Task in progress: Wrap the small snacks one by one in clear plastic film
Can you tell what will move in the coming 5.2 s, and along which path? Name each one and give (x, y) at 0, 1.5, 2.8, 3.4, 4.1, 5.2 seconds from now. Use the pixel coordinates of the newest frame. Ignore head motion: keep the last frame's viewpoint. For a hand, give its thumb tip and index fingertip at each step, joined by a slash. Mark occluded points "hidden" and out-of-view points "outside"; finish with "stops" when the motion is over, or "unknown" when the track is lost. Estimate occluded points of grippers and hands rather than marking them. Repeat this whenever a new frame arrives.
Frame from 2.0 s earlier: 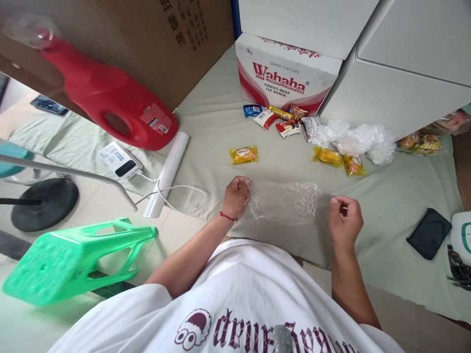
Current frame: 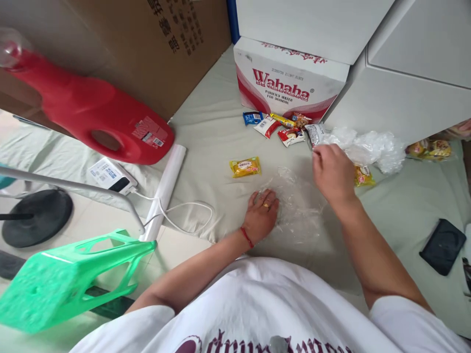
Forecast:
clear plastic film sheet: (296, 204) (295, 207) (291, 214) (282, 212) (292, 215) (283, 203)
red and white snack packet: (291, 136) (291, 136) (281, 201) (290, 202) (287, 204) hidden
long yellow snack stick: (283, 121) (283, 121) (283, 121) (280, 121) (297, 152) (297, 152)
red-brown snack packet: (301, 121) (301, 121) (301, 121) (301, 121) (301, 121) (248, 115)
left hand: (276, 209)/(283, 201) (273, 203)/(273, 185) (265, 208)/(266, 190) stops
right hand: (310, 163)/(306, 159) (313, 237)/(309, 221) (280, 208)/(276, 196) (288, 130)/(288, 126) (292, 210)/(283, 195) (250, 120)/(249, 109)

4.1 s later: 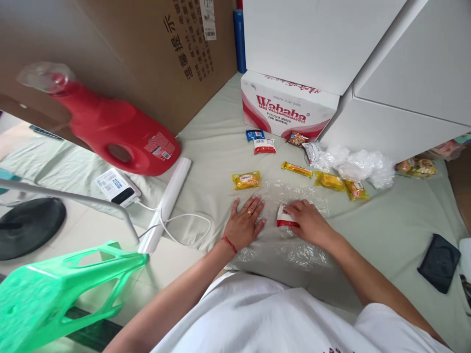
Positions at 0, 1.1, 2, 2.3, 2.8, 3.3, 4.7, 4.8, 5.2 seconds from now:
clear plastic film sheet: (291, 227) (282, 216) (284, 226) (282, 230) (281, 228) (287, 224) (292, 214) (292, 214) (288, 215)
red and white snack packet: (286, 217) hidden (305, 180) stops
blue snack packet: (255, 134) (250, 138) (282, 218) (281, 214) (289, 227) (291, 227) (293, 228) (293, 228) hidden
red-brown snack packet: (297, 139) (249, 132) (291, 218) (283, 223) (285, 218) (288, 217) (295, 219) (295, 219) (286, 218)
left hand: (264, 219)/(266, 202) (263, 220)/(264, 203) (263, 219)/(265, 203) (263, 219)/(265, 203) (259, 219)/(260, 200) (246, 251)/(249, 251) (283, 223)/(290, 217) (283, 224)/(289, 217) (279, 226)/(286, 225)
right hand: (290, 223)/(282, 207) (252, 136)/(251, 127) (295, 225)/(287, 208) (286, 229)/(282, 212) (290, 232)/(288, 211) (314, 262)/(308, 263) (288, 187)/(288, 189) (289, 190)/(289, 191) (291, 225)/(283, 220)

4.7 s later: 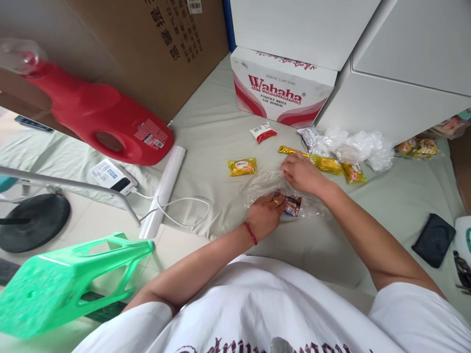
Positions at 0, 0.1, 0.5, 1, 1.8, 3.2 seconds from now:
clear plastic film sheet: (288, 199) (288, 199) (283, 202) (281, 207) (294, 204) (305, 213)
red-brown snack packet: (291, 204) (292, 204) (282, 203) (280, 201) (288, 200) (301, 215)
left hand: (279, 208)/(286, 202) (279, 209)/(286, 202) (275, 211)/(283, 210) (246, 178)/(249, 185) (281, 200)/(287, 198) (296, 222)/(303, 211)
right hand: (284, 172)/(284, 174) (285, 174)/(285, 176) (287, 209)/(279, 205) (283, 214)/(273, 212) (289, 224)/(278, 220) (307, 213)/(294, 213)

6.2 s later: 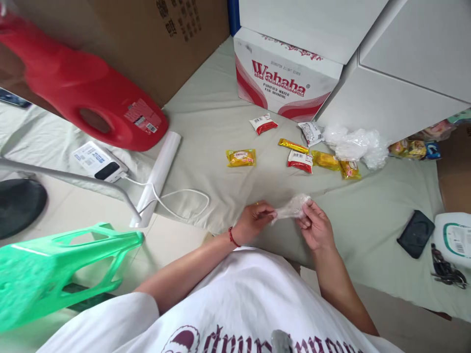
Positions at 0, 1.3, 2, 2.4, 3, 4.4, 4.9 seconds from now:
clear plastic film sheet: (292, 208) (282, 202) (286, 201) (289, 209) (285, 204) (272, 218) (280, 211)
left hand: (279, 214)/(277, 220) (266, 199)/(259, 203) (259, 196)/(253, 198) (251, 189)/(253, 195) (256, 191)/(253, 200) (216, 207)/(207, 209) (271, 211)/(280, 208)
right hand: (302, 206)/(303, 207) (296, 208)/(296, 205) (300, 226)/(302, 219) (259, 216)/(253, 214) (280, 213)/(278, 213) (279, 176)/(279, 180) (288, 163)/(286, 161)

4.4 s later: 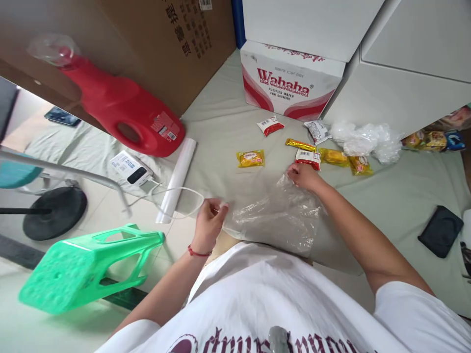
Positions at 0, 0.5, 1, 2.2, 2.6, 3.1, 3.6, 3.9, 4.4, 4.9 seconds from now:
clear plastic film sheet: (281, 214) (289, 208) (284, 202) (289, 199) (286, 205) (283, 202) (277, 196) (277, 198) (281, 189) (283, 185)
red and white snack packet: (308, 159) (308, 159) (308, 159) (323, 157) (285, 193) stops
long yellow snack stick: (300, 145) (300, 145) (300, 145) (300, 145) (300, 145) (297, 142) (275, 201) (283, 204) stops
left hand: (229, 203)/(220, 206) (281, 208)/(289, 205) (269, 186)/(270, 173) (264, 189)/(265, 175) (263, 196)/(263, 182) (252, 189)/(251, 175) (252, 217)/(253, 205) (244, 228)/(250, 217) (247, 192)/(250, 194) (248, 185)/(251, 176)
right hand: (287, 174)/(287, 178) (295, 160)/(293, 159) (303, 257)/(296, 252) (318, 164)/(323, 152) (286, 205)/(285, 189) (304, 147)/(303, 143) (283, 208)/(279, 198) (296, 236)/(292, 221) (313, 204)/(310, 205) (307, 192)/(310, 198)

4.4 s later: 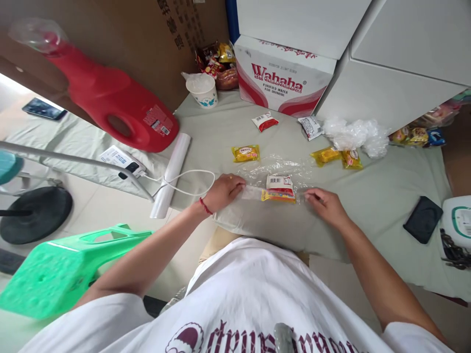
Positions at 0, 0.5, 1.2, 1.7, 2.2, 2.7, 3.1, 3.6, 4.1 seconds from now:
clear plastic film sheet: (277, 182) (278, 179) (277, 181) (267, 181) (276, 185) (287, 185) (289, 189) (277, 184) (278, 182)
long yellow snack stick: (279, 198) (279, 198) (286, 199) (278, 196) (269, 197) (280, 200) (288, 203) hidden hidden
left hand: (243, 186)/(246, 188) (244, 178)/(247, 170) (275, 191)/(279, 187) (273, 193)/(277, 192) (240, 175)/(238, 177) unknown
right hand: (307, 196)/(304, 197) (301, 186)/(304, 191) (283, 159)/(284, 160) (283, 196)/(274, 195) (276, 208)/(277, 209) (280, 214)/(276, 209) (301, 186)/(306, 185) (286, 185)/(284, 189) (286, 186)/(279, 185)

